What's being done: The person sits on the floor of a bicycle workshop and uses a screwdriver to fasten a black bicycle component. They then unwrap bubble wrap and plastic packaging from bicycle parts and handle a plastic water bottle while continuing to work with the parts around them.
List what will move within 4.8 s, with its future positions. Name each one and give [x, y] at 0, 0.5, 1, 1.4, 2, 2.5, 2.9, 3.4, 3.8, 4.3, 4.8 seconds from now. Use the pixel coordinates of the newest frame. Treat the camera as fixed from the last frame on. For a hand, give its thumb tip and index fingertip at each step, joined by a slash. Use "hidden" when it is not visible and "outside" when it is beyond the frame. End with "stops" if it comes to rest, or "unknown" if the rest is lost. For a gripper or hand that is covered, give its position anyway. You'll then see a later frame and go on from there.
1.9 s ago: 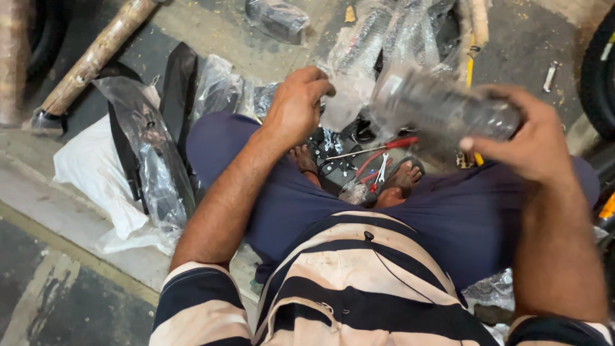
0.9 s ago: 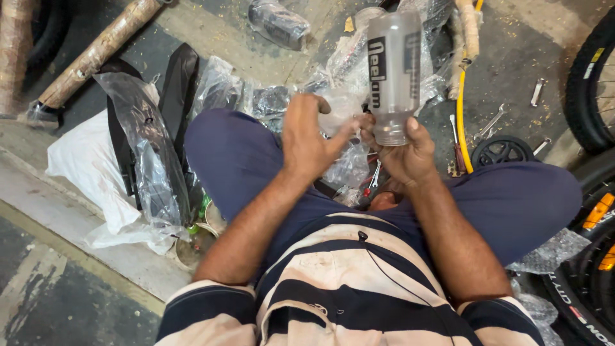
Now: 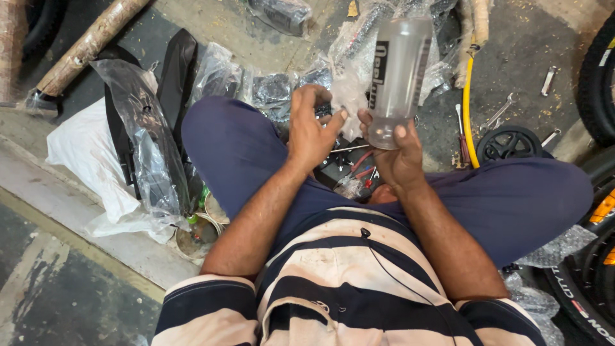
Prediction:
clear water bottle with black lettering: [397, 82] [392, 83] [383, 135] [366, 122] [367, 139] [352, 170] [346, 176] [345, 170] [332, 138] [337, 116] [356, 126]
small clear plastic bag: [348, 96] [338, 92] [346, 80] [304, 92] [365, 143] [360, 156] [345, 169] [345, 165] [334, 141] [335, 120] [357, 124]
black bottle cap: hidden hidden hidden hidden [341, 109] [341, 109] [341, 109] [341, 109] [341, 109] [347, 98] [405, 88]
left hand: [341, 112]/[331, 97] [337, 108]/[327, 87] [332, 124]/[337, 80] [320, 132]/[340, 87] [358, 152]/[365, 107] [363, 157]/[362, 134] [344, 149]/[337, 140] [357, 167]/[350, 143] [341, 127]/[330, 94] [348, 106]/[337, 96] [368, 145]/[348, 75]
right hand: [400, 127]/[388, 101] [399, 125]/[376, 106] [406, 168]/[411, 130] [386, 148]/[399, 120] [373, 163]/[375, 134] [371, 155]/[372, 140] [351, 167]/[356, 147] [350, 172]/[352, 141] [376, 99]/[382, 87] [338, 120]/[337, 114] [418, 74]/[400, 62]

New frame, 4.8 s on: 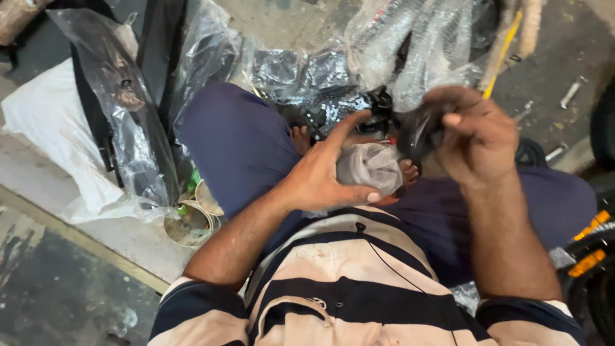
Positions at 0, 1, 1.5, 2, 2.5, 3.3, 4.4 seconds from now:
clear water bottle with black lettering: [365, 173] [357, 213] [359, 222] [354, 216] [356, 212] [340, 137] [127, 118]
small clear plastic bag: [367, 171] [361, 214] [364, 223] [356, 218] [355, 214] [343, 150] [130, 124]
black bottle cap: [423, 130] [388, 220] [386, 230] [383, 215] [380, 216] [325, 95] [121, 101]
left hand: [376, 200]/[364, 108] [373, 241]/[389, 179] [371, 245]/[387, 201] [367, 238]/[377, 202] [369, 232]/[374, 189] [351, 119]/[317, 75] [165, 110]/[95, 87]
right hand: [441, 120]/[423, 98] [399, 248]/[387, 205] [381, 252]/[381, 196] [367, 224]/[390, 185] [361, 230]/[376, 187] [408, 144]/[420, 142] [358, 97]/[366, 94]

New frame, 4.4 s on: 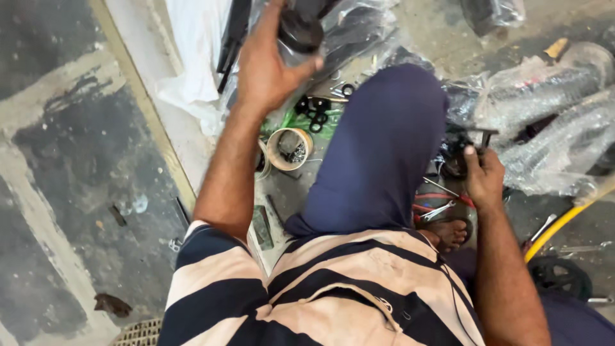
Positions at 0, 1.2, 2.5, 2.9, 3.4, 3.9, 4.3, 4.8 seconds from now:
capped water bottle in black cage: [492, 12] [492, 12] outside [560, 221] [458, 186] [466, 199] [502, 218] [454, 200]
large clear plastic bag: [500, 12] [500, 12] outside [579, 222] [467, 183] [478, 196] [526, 210] [471, 197]
left hand: [327, 59]/[290, 3] [316, 107]/[313, 78] outside [484, 280]/[515, 272] [507, 173]/[503, 161] [495, 176]/[503, 168] [498, 161]/[510, 141] [492, 189]/[488, 181]
right hand: [466, 146]/[471, 148] [594, 271]/[611, 280] outside [595, 296]/[586, 214] [435, 224]/[496, 187] [453, 219]/[504, 191] [493, 224]/[549, 210] [466, 221]/[515, 207]

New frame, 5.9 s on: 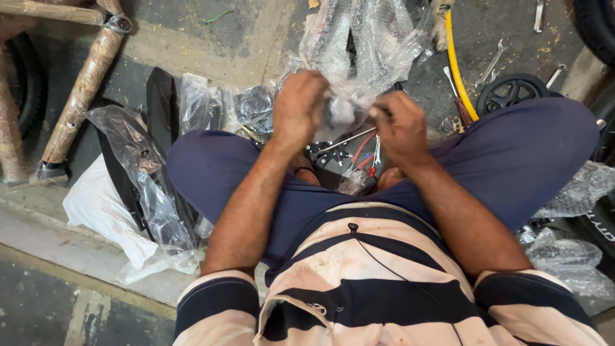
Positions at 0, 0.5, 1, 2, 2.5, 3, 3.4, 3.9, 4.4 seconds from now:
capped water bottle in black cage: [343, 111] [355, 117] [355, 116] [355, 161] [361, 160] [343, 136] [375, 102] [368, 91] [369, 92]
large clear plastic bag: [345, 104] [354, 104] [359, 107] [358, 158] [361, 162] [333, 132] [377, 98] [366, 86] [363, 86]
left hand: [327, 94]/[327, 87] [349, 105]/[328, 94] [343, 117]/[347, 104] [330, 193]/[335, 176] [345, 172]/[348, 163] [371, 172]/[375, 161] [319, 94]/[303, 62] [310, 77]/[312, 61] [299, 72]/[299, 67]
right hand: [372, 108]/[375, 106] [375, 108]/[378, 105] [366, 133]/[367, 125] [392, 182]/[399, 168] [382, 157]/[388, 146] [380, 147]/[401, 116] [419, 115]/[441, 89] [437, 86]/[418, 81] [421, 101]/[411, 88]

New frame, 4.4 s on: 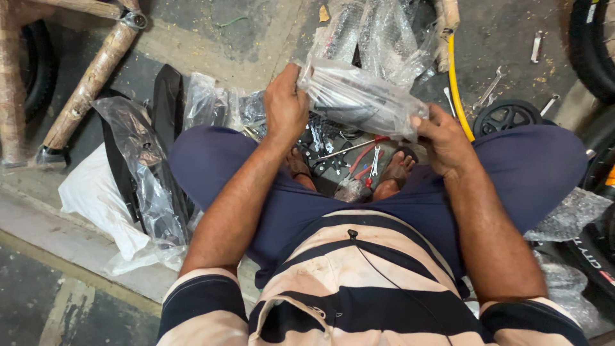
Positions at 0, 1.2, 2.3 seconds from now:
capped water bottle in black cage: [365, 104] [412, 102] [354, 102]
large clear plastic bag: [360, 98] [325, 90] hidden
left hand: [300, 80]/[300, 75] [272, 79]/[267, 80] [351, 91]/[344, 84]
right hand: [414, 117]/[405, 104] [464, 106]/[456, 107] [369, 148]/[404, 109]

